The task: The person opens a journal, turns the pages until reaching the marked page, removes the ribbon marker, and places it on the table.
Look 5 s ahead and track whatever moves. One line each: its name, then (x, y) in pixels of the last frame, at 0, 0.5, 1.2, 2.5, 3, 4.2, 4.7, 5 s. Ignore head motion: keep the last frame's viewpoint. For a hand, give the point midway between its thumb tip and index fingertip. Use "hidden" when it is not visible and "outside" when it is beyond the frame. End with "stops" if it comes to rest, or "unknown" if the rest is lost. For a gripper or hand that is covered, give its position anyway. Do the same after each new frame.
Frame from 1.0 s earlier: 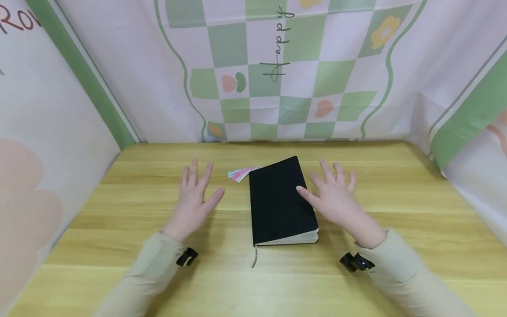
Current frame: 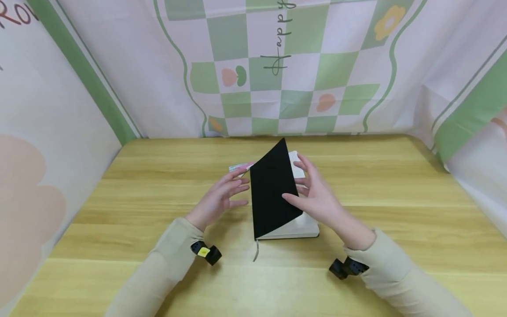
black journal: (280, 195) (272, 196) (255, 196) stops
left hand: (253, 175) (249, 168) (223, 177) (214, 192) (213, 193) stops
right hand: (300, 174) (267, 193) (250, 221) (286, 201) (295, 179) (299, 164) (287, 157) (263, 183)

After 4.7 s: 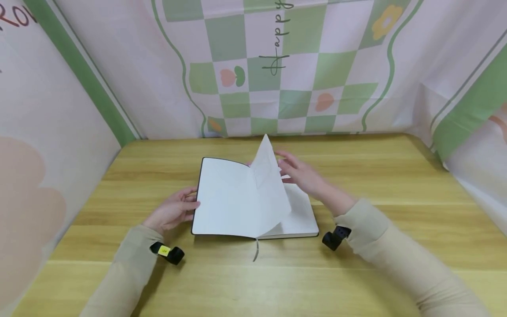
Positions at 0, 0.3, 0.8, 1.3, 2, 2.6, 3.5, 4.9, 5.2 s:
right hand: (286, 157) (263, 183) (249, 209) (248, 216) (270, 199) (285, 176) (292, 167) (256, 188) (248, 210)

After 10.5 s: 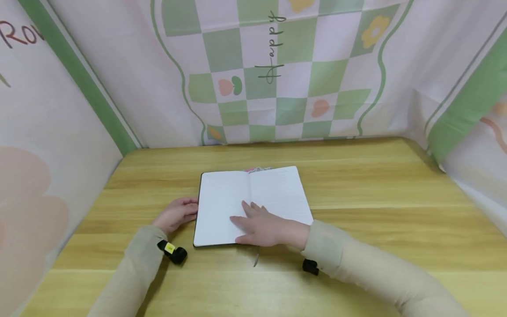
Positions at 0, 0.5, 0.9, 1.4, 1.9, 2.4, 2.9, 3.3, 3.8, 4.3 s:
right hand: (244, 229) (243, 233) (264, 234) (287, 231) (291, 231) (297, 227) (305, 208) (292, 191) (270, 190) (253, 209)

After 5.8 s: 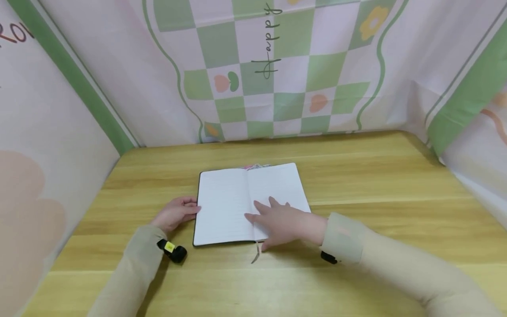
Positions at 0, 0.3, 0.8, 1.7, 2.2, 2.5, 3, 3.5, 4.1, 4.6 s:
right hand: (263, 231) (274, 228) (289, 226) (297, 207) (272, 187) (252, 202) (243, 229) (245, 233) (271, 226) (288, 226)

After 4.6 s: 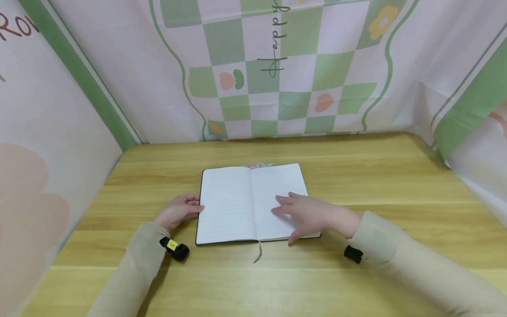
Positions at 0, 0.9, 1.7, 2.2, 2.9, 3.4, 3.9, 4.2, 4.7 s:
right hand: (291, 227) (301, 228) (288, 193) (258, 205) (249, 229) unknown

